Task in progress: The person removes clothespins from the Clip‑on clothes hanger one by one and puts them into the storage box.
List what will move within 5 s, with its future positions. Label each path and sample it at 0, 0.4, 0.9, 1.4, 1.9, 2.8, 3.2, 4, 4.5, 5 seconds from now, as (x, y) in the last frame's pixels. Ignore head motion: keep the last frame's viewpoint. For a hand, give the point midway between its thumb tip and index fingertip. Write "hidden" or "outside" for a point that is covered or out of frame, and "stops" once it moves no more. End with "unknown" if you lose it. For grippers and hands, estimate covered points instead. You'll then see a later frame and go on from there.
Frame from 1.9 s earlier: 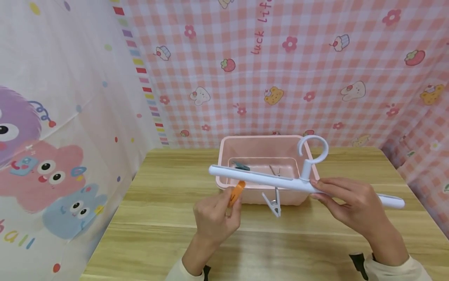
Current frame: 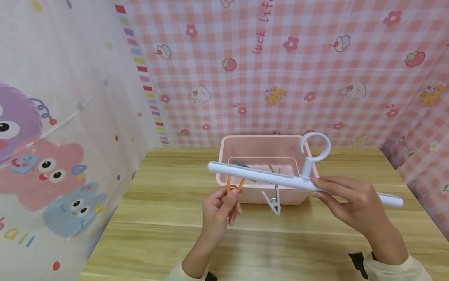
white clip-on clothes hanger: (304, 183) (304, 183) (304, 184) (303, 183) (302, 185) (317, 179) (322, 180) (301, 179) (297, 179) (297, 182)
orange clothespin: (234, 187) (236, 191) (236, 191) (234, 189) (238, 192) (238, 170) (245, 168) (242, 180) stops
pale gray clothespin: (274, 202) (274, 203) (274, 203) (273, 203) (275, 207) (285, 194) (289, 194) (270, 194) (263, 194) (258, 193)
left hand: (238, 191) (238, 190) (238, 191) (239, 193) (233, 190) (238, 170) (239, 157) (272, 196) (268, 194) (257, 195)
right hand: (310, 186) (311, 187) (310, 188) (310, 187) (307, 189) (322, 183) (327, 185) (306, 183) (302, 183) (302, 186)

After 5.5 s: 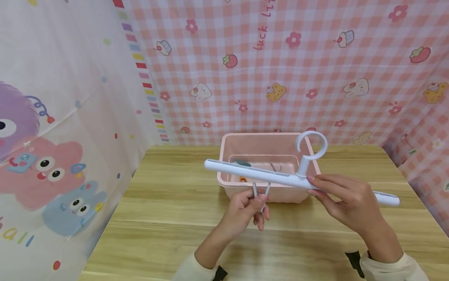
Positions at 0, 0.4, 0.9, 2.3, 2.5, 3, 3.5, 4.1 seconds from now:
left hand: (266, 196) (259, 198) (258, 198) (260, 198) (261, 196) (256, 196) (259, 199) (260, 200)

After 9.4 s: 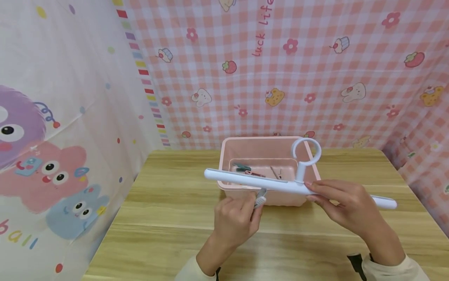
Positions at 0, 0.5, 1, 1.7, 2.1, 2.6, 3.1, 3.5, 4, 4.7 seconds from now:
white clip-on clothes hanger: (299, 187) (299, 186) (297, 187) (296, 186) (296, 189) (300, 185) (308, 186) (310, 191) (294, 210) (278, 245)
pale gray clothespin: (260, 198) (256, 197) (258, 200) (255, 197) (257, 202) (257, 197) (245, 175) (242, 171) (239, 167) (239, 167)
left hand: (255, 197) (259, 202) (255, 199) (259, 201) (254, 201) (253, 196) (246, 173) (249, 166) (210, 156) (205, 158)
right hand: (304, 190) (304, 190) (302, 191) (301, 190) (302, 193) (305, 189) (312, 191) (314, 195) (298, 211) (283, 243)

